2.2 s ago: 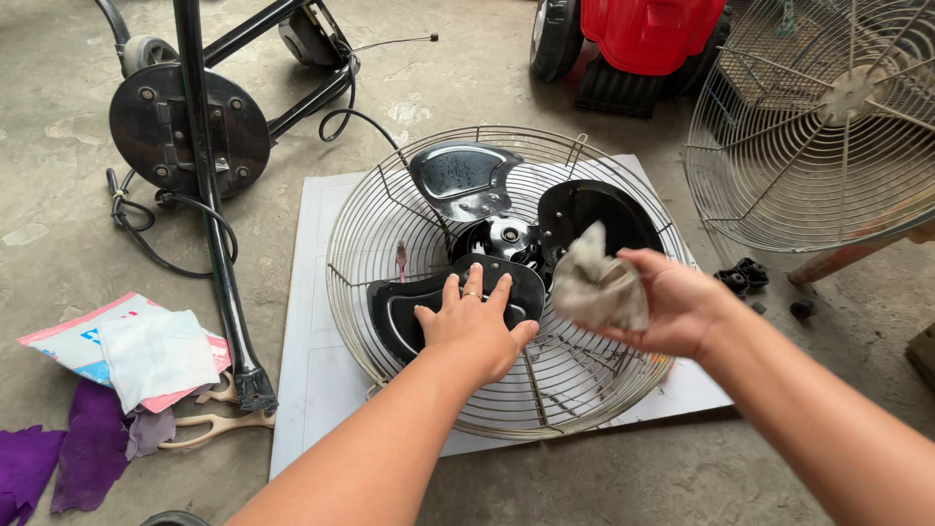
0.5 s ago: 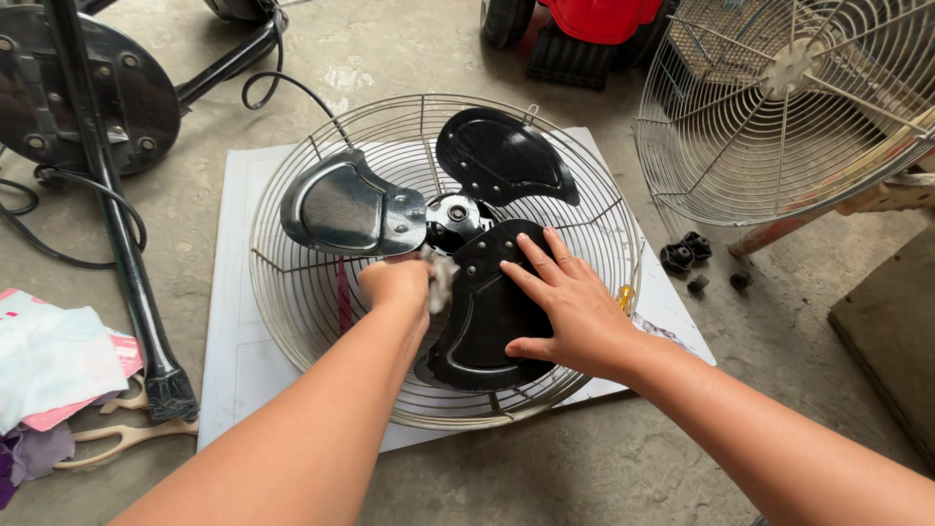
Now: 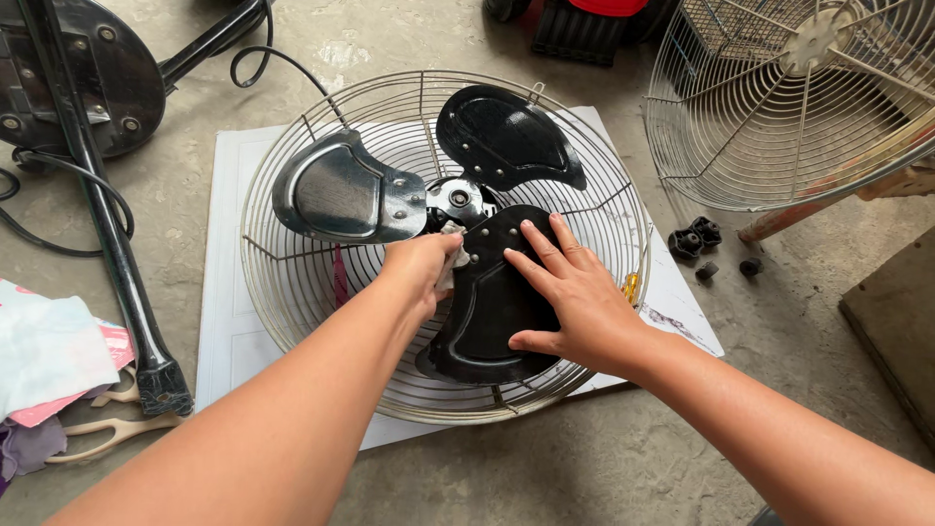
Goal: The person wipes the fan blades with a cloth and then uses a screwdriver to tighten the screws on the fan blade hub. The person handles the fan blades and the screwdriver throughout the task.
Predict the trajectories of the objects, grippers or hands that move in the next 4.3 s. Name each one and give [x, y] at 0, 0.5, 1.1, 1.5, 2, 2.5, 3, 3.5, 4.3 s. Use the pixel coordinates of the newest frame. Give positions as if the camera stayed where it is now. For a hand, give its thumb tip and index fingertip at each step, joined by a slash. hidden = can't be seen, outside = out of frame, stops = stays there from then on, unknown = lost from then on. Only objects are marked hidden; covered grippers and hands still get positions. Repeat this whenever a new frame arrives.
grey crumpled cloth: [451, 251] [451, 270] [454, 308] [446, 300] [392, 327] [430, 319] [425, 289] [406, 300] [372, 318]
left hand: [460, 235]/[465, 238] [455, 258]/[463, 261] [466, 296]/[462, 301] [467, 252]/[492, 291] [422, 269]/[422, 324] [440, 294]/[454, 327] [425, 265]/[427, 264] [432, 288]/[460, 333] [383, 305]/[387, 324]
right hand: [514, 347]/[504, 249] [518, 348]/[504, 248] [517, 349]/[506, 248] [510, 348]/[505, 249] [492, 350]/[499, 251] [504, 354]/[500, 253] [502, 354]/[504, 253] [497, 354]/[504, 255] [492, 359]/[502, 257]

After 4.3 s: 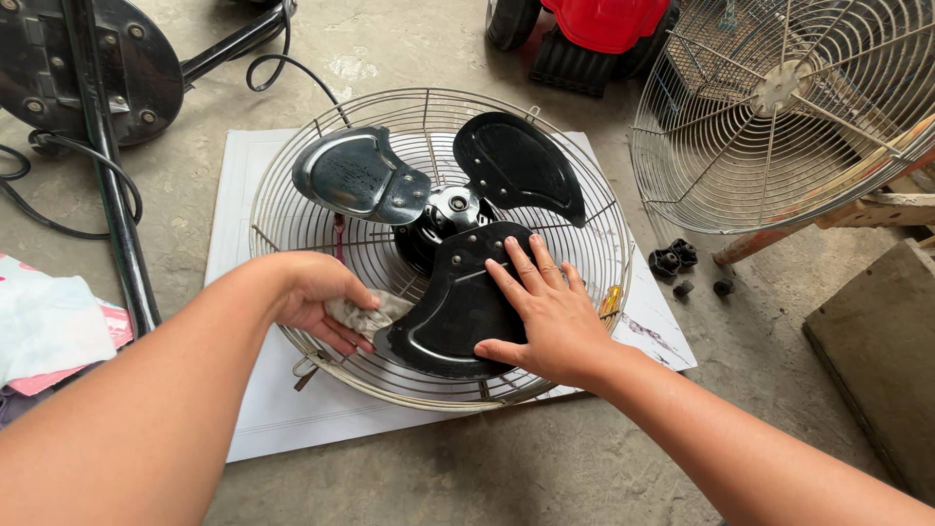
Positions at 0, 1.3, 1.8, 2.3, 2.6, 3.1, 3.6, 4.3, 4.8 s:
grey crumpled cloth: [365, 313] [406, 377] [364, 313] [365, 316] [382, 327] [360, 315] [358, 311] [384, 302] [354, 307]
left hand: [377, 300]/[378, 320] [413, 253]/[434, 335] [385, 248]/[394, 312] [391, 246]/[380, 305] [416, 252]/[413, 326] [391, 240]/[390, 305] [380, 234]/[386, 304] [404, 242]/[411, 301] [382, 273]/[382, 300]

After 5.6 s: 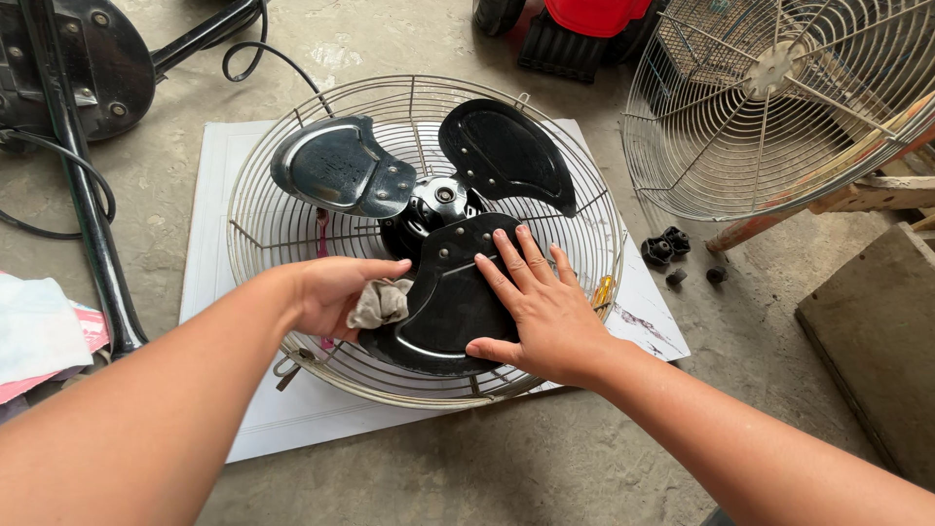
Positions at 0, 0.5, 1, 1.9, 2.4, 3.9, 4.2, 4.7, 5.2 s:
grey crumpled cloth: [380, 304] [407, 282] [368, 310] [432, 263] [570, 271] [545, 316] [544, 294] [541, 259] [529, 302]
left hand: [409, 263]/[410, 302] [421, 232]/[433, 251] [401, 278]/[405, 296] [427, 198]/[425, 212] [487, 279]/[483, 228] [488, 349]/[489, 266] [484, 350]/[489, 265] [480, 354]/[487, 268] [445, 362]/[469, 274]
right hand: [468, 354]/[480, 256] [467, 353]/[482, 254] [465, 354]/[483, 256] [487, 268]/[489, 233] [567, 266]/[576, 274] [601, 232]/[527, 287] [579, 248]/[505, 289] [611, 208]/[530, 246] [581, 229]/[510, 276]

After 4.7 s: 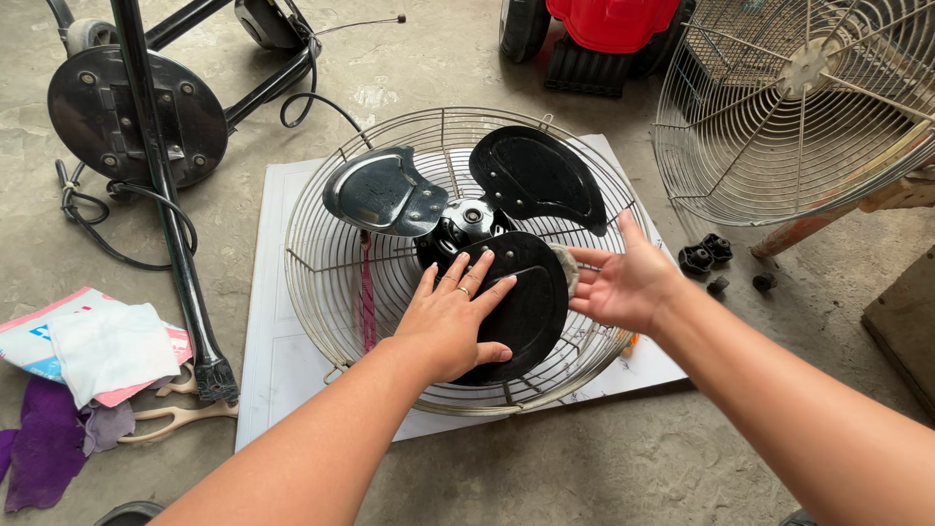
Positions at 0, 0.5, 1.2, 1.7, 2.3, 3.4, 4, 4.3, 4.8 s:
grey crumpled cloth: [564, 266] [555, 307] [582, 290] [544, 269] hidden hidden [475, 340] [507, 297] [495, 359]
left hand: [510, 358]/[513, 277] [478, 367]/[496, 284] [482, 315]/[438, 289] [458, 292]/[467, 248] [441, 288]/[457, 247] [440, 286]/[457, 248] [440, 286]/[456, 247] [441, 288]/[457, 248] [479, 309]/[474, 257]
right hand: [627, 212]/[553, 255] [600, 235]/[535, 284] [584, 260]/[577, 265] [540, 344]/[527, 291] [512, 316]/[517, 313] [499, 372]/[498, 376] [515, 387]/[492, 375] [528, 311]/[517, 312] [505, 342]/[500, 334]

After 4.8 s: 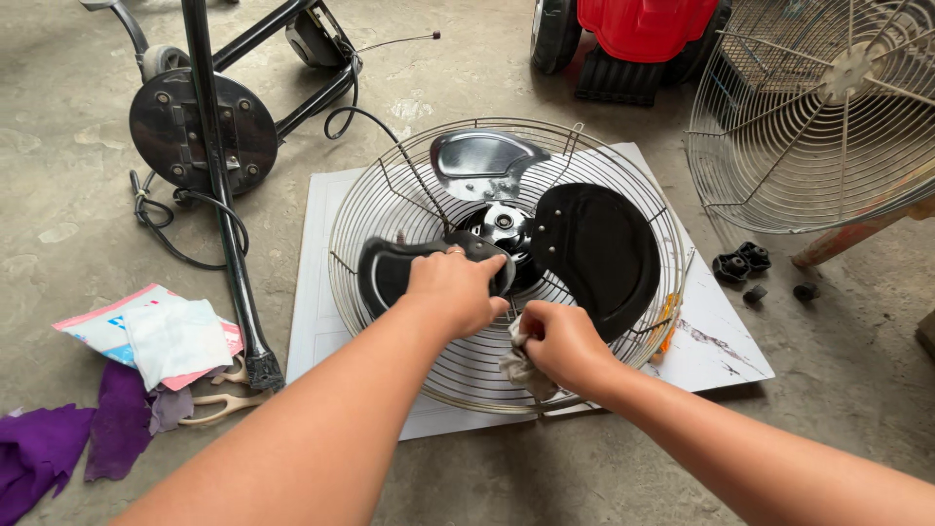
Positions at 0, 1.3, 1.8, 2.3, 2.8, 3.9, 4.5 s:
grey crumpled cloth: [523, 358] [562, 260] [562, 262] [564, 260] [571, 257] [575, 228] [589, 219]
left hand: [507, 308]/[502, 257] [533, 332]/[517, 267] [531, 332]/[517, 267] [530, 334]/[516, 268] [554, 340]/[525, 268] [581, 316]/[544, 283] [588, 290]/[557, 228]
right hand: [533, 342]/[528, 333] [537, 329]/[531, 284] [537, 339]/[523, 289] [538, 336]/[537, 285] [540, 318]/[543, 274] [570, 245]/[574, 247] [677, 309]/[694, 303]

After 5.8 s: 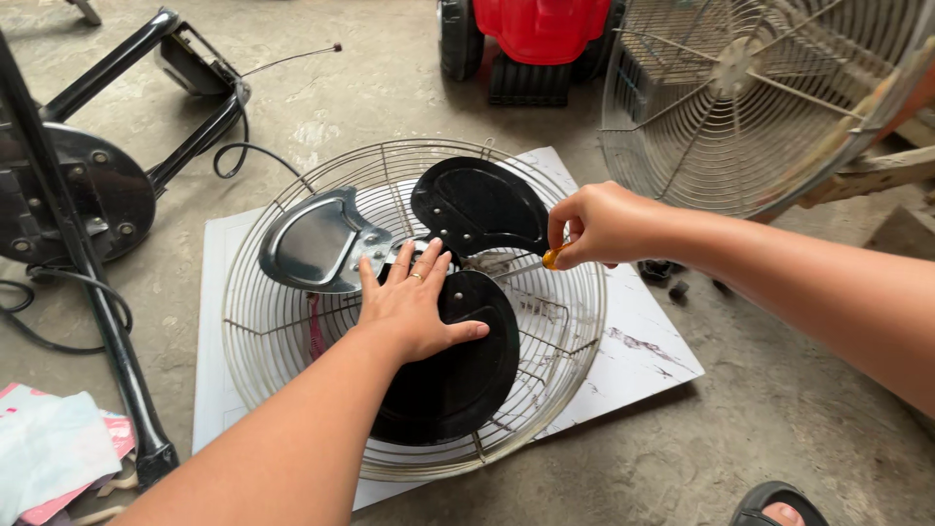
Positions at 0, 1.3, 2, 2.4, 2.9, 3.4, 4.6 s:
yellow-handled screwdriver: [546, 260] [521, 245] [535, 246] [508, 238] [506, 241] [538, 246] [519, 237]
left hand: [483, 335]/[440, 255] [486, 344]/[450, 257] [507, 316]/[443, 240] [506, 320]/[445, 240] [507, 321]/[446, 237] [516, 307]/[445, 231] [513, 323]/[446, 232]
right hand: [559, 268]/[562, 258] [537, 267]/[531, 250] [541, 264]/[545, 252] [507, 255]/[511, 245] [509, 254]/[519, 248] [539, 257]/[553, 255] [518, 255]/[529, 246]

